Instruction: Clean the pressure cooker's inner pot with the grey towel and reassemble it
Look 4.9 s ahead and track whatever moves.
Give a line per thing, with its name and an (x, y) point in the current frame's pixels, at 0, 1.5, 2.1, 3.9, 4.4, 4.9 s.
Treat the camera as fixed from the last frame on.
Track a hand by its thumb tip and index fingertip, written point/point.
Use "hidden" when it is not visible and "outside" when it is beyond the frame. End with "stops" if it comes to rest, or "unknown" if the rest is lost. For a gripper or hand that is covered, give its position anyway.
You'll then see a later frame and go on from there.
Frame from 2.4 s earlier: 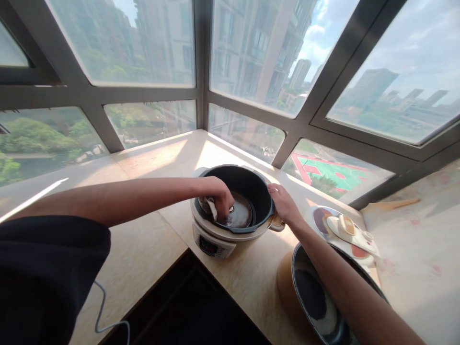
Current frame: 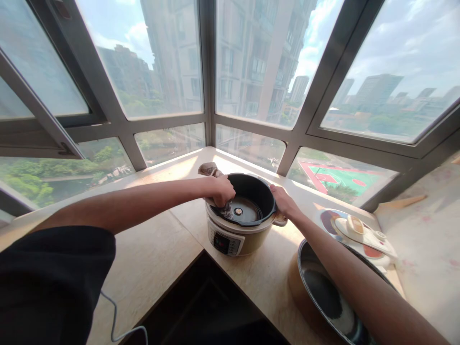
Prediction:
grey towel: (211, 174) (211, 162) (207, 175) (261, 212) (270, 180) (223, 172)
left hand: (227, 200)/(231, 196) (213, 170)/(211, 161) (209, 181)/(205, 170) (290, 215)/(286, 209) (273, 182)/(275, 177) (235, 169)/(232, 166)

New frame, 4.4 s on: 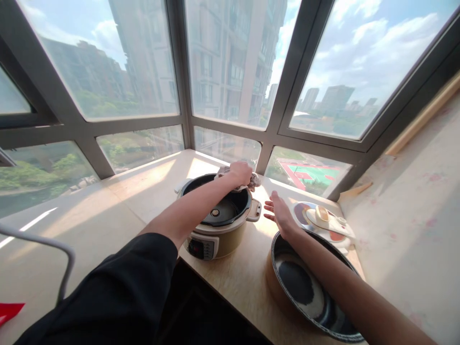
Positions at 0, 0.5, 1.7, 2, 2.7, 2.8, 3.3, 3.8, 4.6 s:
grey towel: (244, 179) (197, 175) (176, 237) (206, 237) (233, 264) (225, 266) (176, 249) (176, 225) (180, 241)
gold and white pressure cooker base: (217, 218) (213, 218) (222, 214) (223, 207) (220, 214) (219, 214) (220, 215) (224, 213) (224, 214)
left hand: (247, 181)/(249, 176) (210, 171)/(207, 167) (179, 242)/(179, 234) (206, 263)/(203, 235) (225, 278)/(234, 258) (216, 279)/(223, 260) (176, 248)/(175, 242) (175, 222)/(179, 221) (179, 246)/(178, 239)
right hand: (273, 190)/(266, 198) (244, 187)/(242, 190) (247, 189)/(246, 197) (247, 189)/(246, 197) (247, 190)/(244, 195) stops

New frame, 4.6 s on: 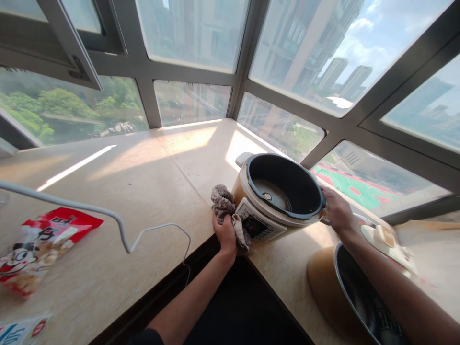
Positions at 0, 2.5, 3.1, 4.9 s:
grey towel: (227, 211) (305, 244) (274, 245) (224, 174)
left hand: (227, 215)/(224, 207) (311, 249)/(313, 249) (263, 249)/(272, 257) (236, 165)/(233, 167)
right hand: (325, 188)/(311, 188) (318, 184)/(309, 188) (319, 187)/(309, 185) (314, 180)/(310, 178)

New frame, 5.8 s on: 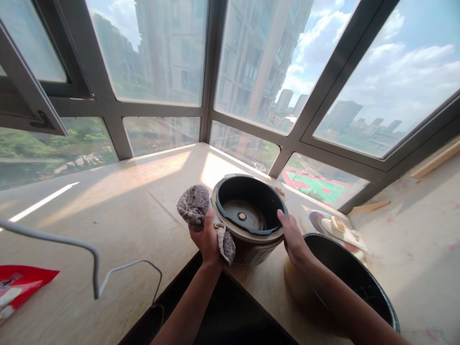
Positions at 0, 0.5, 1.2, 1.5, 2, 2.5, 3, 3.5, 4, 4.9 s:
grey towel: (200, 213) (221, 234) (213, 214) (211, 206) (216, 198) (215, 205) (220, 229) (224, 222) (202, 191) (204, 188)
gold and white pressure cooker base: (248, 218) (256, 215) (255, 216) (256, 214) (260, 213) (260, 213) (263, 212) (260, 210) (248, 207) (245, 206)
left hand: (210, 210)/(201, 208) (231, 230)/(219, 227) unknown
right hand: (281, 212)/(275, 208) (282, 199)/(280, 200) (278, 205)/(278, 196) (279, 203)/(278, 193) (281, 199)/(278, 189) (281, 198)/(277, 190) (281, 198)/(278, 193) (281, 199)/(277, 192) (276, 200)/(275, 196) (274, 181)/(275, 188)

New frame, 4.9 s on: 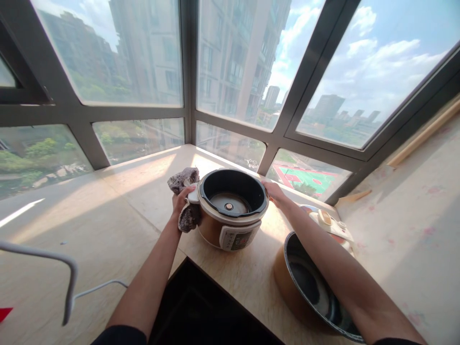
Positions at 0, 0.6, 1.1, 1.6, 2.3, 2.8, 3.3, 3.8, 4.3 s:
grey towel: (185, 194) (187, 204) (189, 212) (193, 246) (238, 279) (353, 323) outside (373, 302) (378, 316)
right hand: (259, 180)/(261, 188) (269, 201)/(270, 207) (272, 201)/(269, 206) (271, 201)/(269, 206) (286, 256)/(290, 230) outside/(356, 332) outside (372, 308)/(377, 303) (370, 309)/(386, 302)

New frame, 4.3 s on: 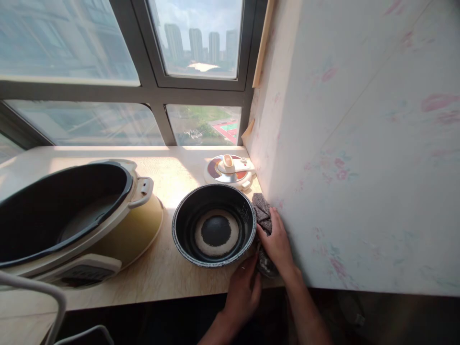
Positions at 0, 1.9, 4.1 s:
grey towel: (263, 222) hidden (182, 263)
dark metal inner pot: (214, 226) (216, 231) (31, 206)
left hand: (257, 276)/(260, 254) (160, 228)/(181, 209) outside
right hand: (256, 222)/(269, 207) (257, 214)/(256, 202) (58, 176)/(90, 155)

